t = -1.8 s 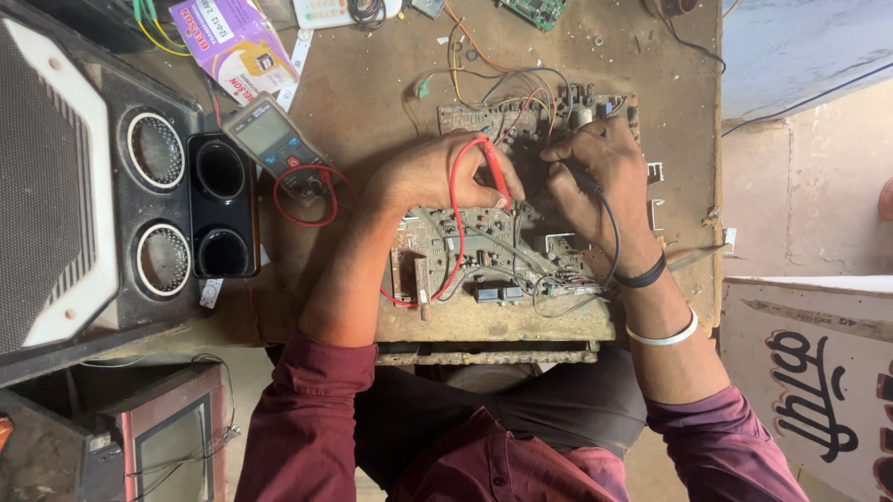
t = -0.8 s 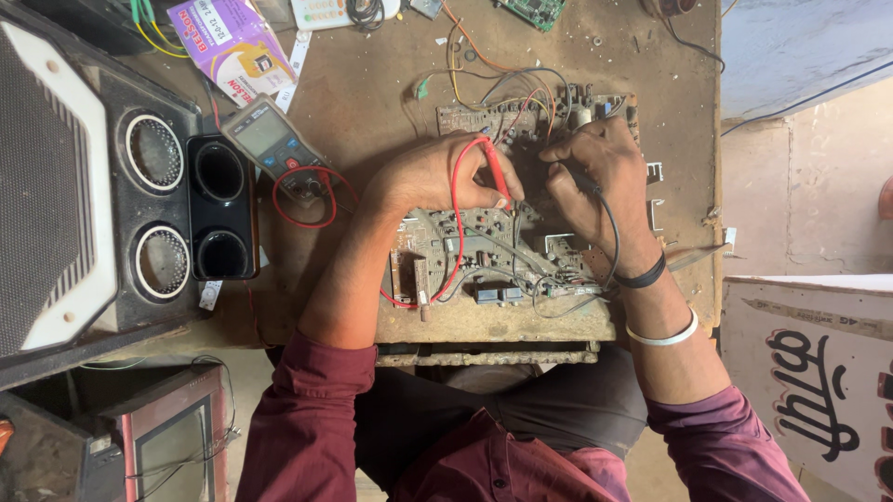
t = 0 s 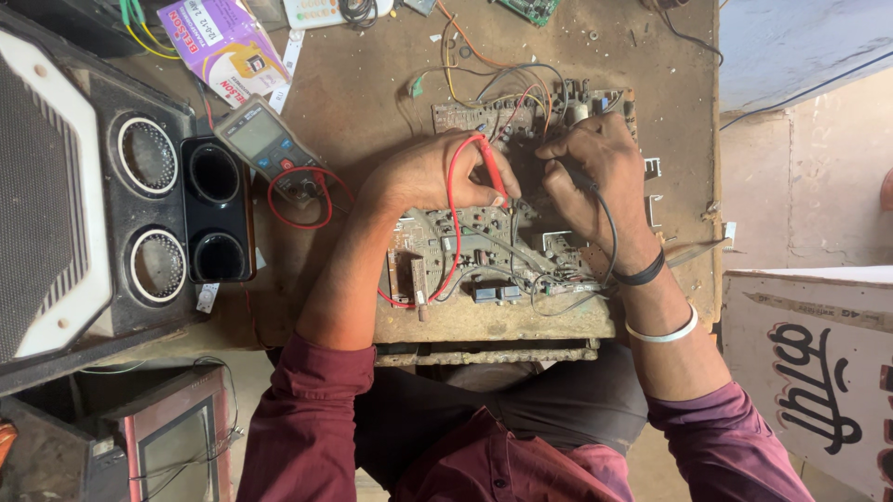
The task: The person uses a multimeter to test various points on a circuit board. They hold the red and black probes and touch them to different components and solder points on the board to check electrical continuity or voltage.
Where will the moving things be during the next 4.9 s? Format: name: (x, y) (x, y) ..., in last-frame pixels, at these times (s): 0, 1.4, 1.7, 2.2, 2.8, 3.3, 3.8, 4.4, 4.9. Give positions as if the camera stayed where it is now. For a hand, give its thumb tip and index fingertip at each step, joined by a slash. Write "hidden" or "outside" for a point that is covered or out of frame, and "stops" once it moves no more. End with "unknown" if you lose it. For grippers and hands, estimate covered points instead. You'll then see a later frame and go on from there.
black multimeter probe: (572, 167) (575, 169) (663, 99) (665, 98) (653, 90) (651, 91) (651, 92) (602, 161) (621, 164)
right hand: (557, 172)/(546, 155) (562, 169)/(551, 153) (619, 196)/(657, 128) (615, 190)/(660, 118) (609, 171)/(669, 96) (612, 175)/(667, 93) (616, 180)/(667, 91) (589, 149)/(589, 127) (611, 149)/(604, 134)

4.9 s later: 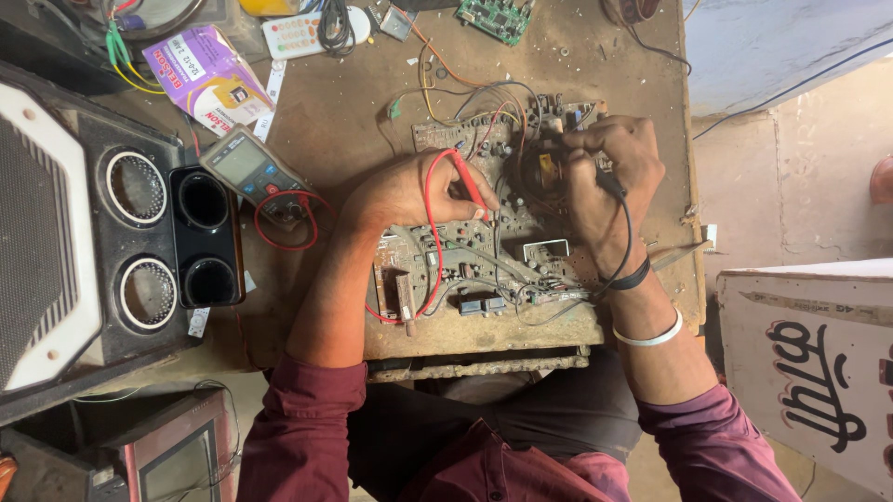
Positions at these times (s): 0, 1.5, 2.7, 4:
red multimeter probe: (469, 183) (471, 181) (471, 181) (445, 163)
black multimeter probe: (593, 170) (558, 189) (548, 189) (538, 198)
left hand: (474, 218)/(494, 206) (478, 216)/(495, 203) (477, 216)/(493, 205) (466, 180)/(473, 161)
right hand: (582, 156)/(575, 143) (543, 182)/(532, 172) (533, 183)/(523, 175) (533, 212)/(532, 209)

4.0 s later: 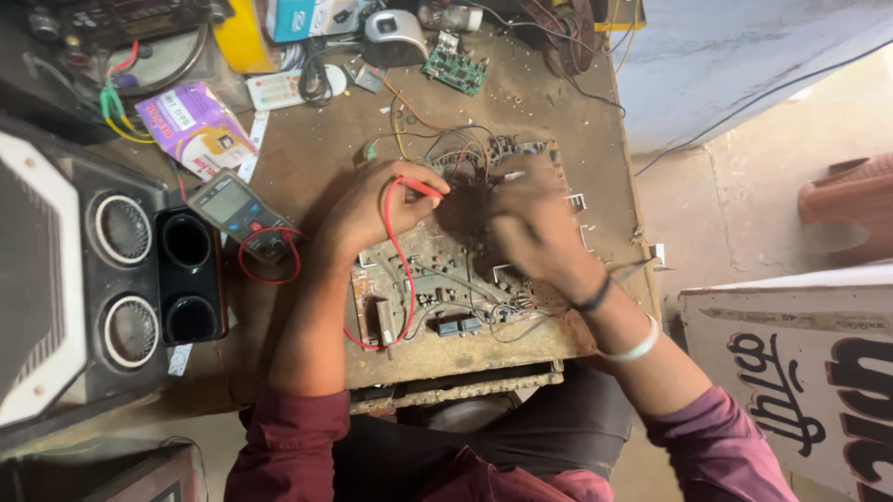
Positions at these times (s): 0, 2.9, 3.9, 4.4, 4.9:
red multimeter probe: (423, 190) (437, 181) (465, 195) stops
black multimeter probe: (505, 212) (488, 168) (687, 197) (679, 198) (672, 194)
left hand: (442, 204)/(447, 187) (463, 193)/(465, 174) (498, 209)/(500, 193) (498, 212)/(497, 201) (496, 213)/(496, 202)
right hand: (502, 225)/(501, 223) (495, 29)/(481, 28) (665, 196)/(659, 193) (650, 194)/(645, 193) (645, 192)/(639, 189)

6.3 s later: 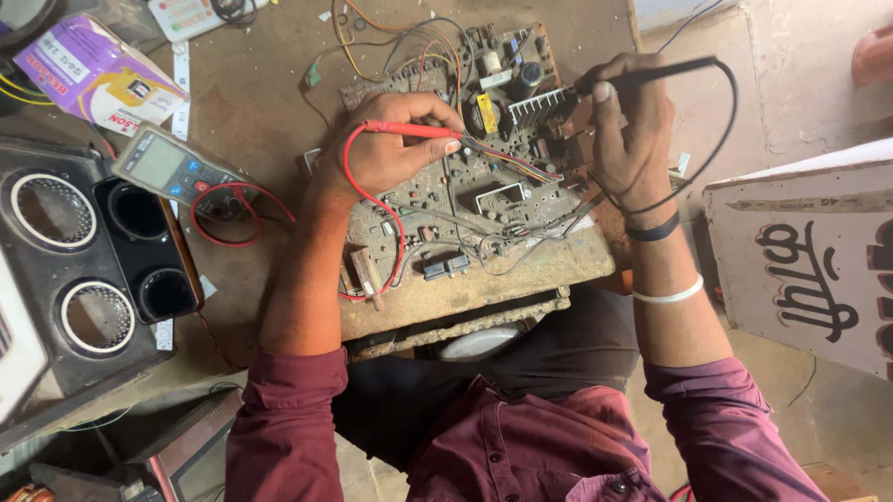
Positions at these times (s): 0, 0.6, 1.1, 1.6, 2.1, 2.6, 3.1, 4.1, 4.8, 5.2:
red multimeter probe: (413, 130) (413, 129) (415, 130) (415, 132) (419, 131) (420, 130) (417, 133) (423, 138) (424, 142) (435, 158)
black multimeter probe: (645, 75) (623, 49) (610, 63) (608, 63) (615, 60) (613, 57) (615, 58) (609, 62) stops
left hand: (456, 146)/(455, 130) (455, 146)/(452, 133) (457, 147)/(452, 136) (457, 149)/(454, 138) (458, 150)/(454, 137) (458, 149)/(455, 137) (455, 152)/(451, 141) (459, 160)/(456, 146) (457, 163)/(458, 148) (459, 186)/(461, 172)
right hand: (600, 81)/(605, 75) (623, 45)/(608, 65) (615, 50)/(602, 68) (594, 64)/(589, 76) (595, 64)/(588, 69) stops

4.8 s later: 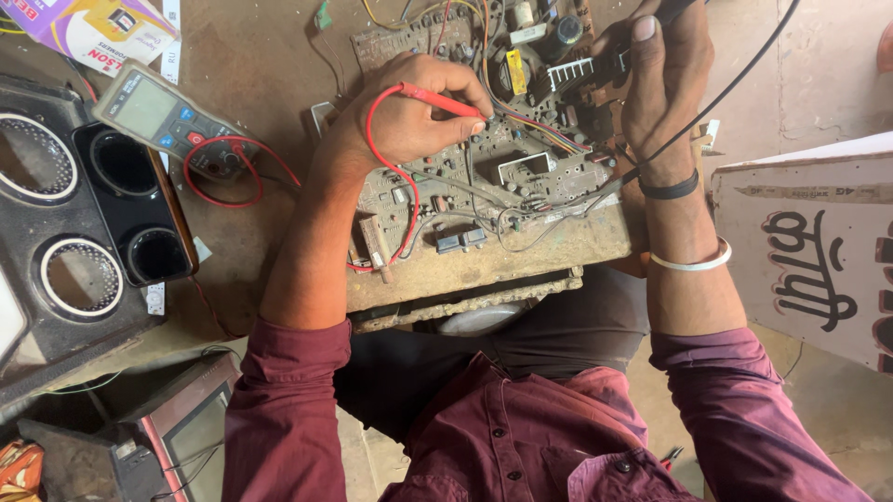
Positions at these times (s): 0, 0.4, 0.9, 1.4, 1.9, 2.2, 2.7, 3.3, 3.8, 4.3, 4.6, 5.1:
red multimeter probe: (444, 102) (454, 121) (450, 114) (450, 117) (448, 117) (446, 119) (453, 122) (457, 121) (446, 117) (398, 106) (400, 107) (411, 112)
left hand: (479, 127)/(480, 111) (478, 153)/(481, 139) (475, 141)/(478, 124) (473, 142)/(478, 128) (472, 148)/(477, 134) (470, 154)/(474, 139) (478, 159)/(483, 143) (481, 158)/(486, 141) (472, 154)/(481, 133) (427, 149)/(436, 136) (423, 147)/(432, 135) (430, 154)/(437, 141)

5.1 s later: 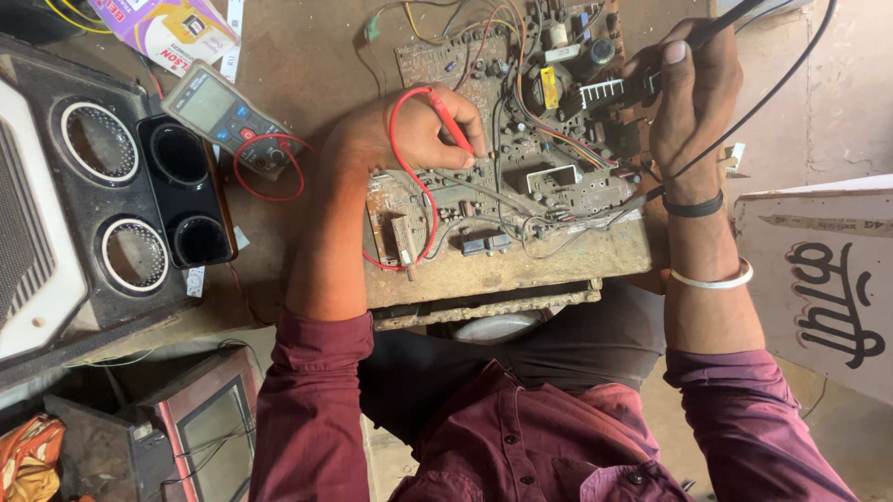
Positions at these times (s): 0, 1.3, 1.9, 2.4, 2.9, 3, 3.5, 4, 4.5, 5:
red multimeter probe: (452, 125) (461, 105) (469, 101) (473, 95) (472, 97) (470, 91) (472, 94) (472, 101) (474, 99) (468, 90)
black multimeter probe: (692, 40) (691, 39) (693, 43) (696, 43) (708, 37) (709, 32) (710, 38) (708, 49) (774, 83) (583, 43)
left hand: (467, 166)/(474, 155) (474, 155)/(478, 141) (481, 145)/(487, 128) (484, 141)/(489, 123) (487, 138)/(489, 121) (487, 137)/(490, 120) (485, 139)/(488, 122) (485, 143)/(490, 125) (485, 143)/(492, 125) (480, 134)/(480, 113)
right hand: (680, 43)/(663, 52) (680, 43)/(660, 56) (680, 45)/(662, 57) (682, 47)/(665, 58) (684, 43)/(668, 50) (685, 41)/(669, 47) (683, 44)/(666, 51) (688, 51)/(670, 57) (702, 59)/(697, 49) (547, 45)/(518, 38)

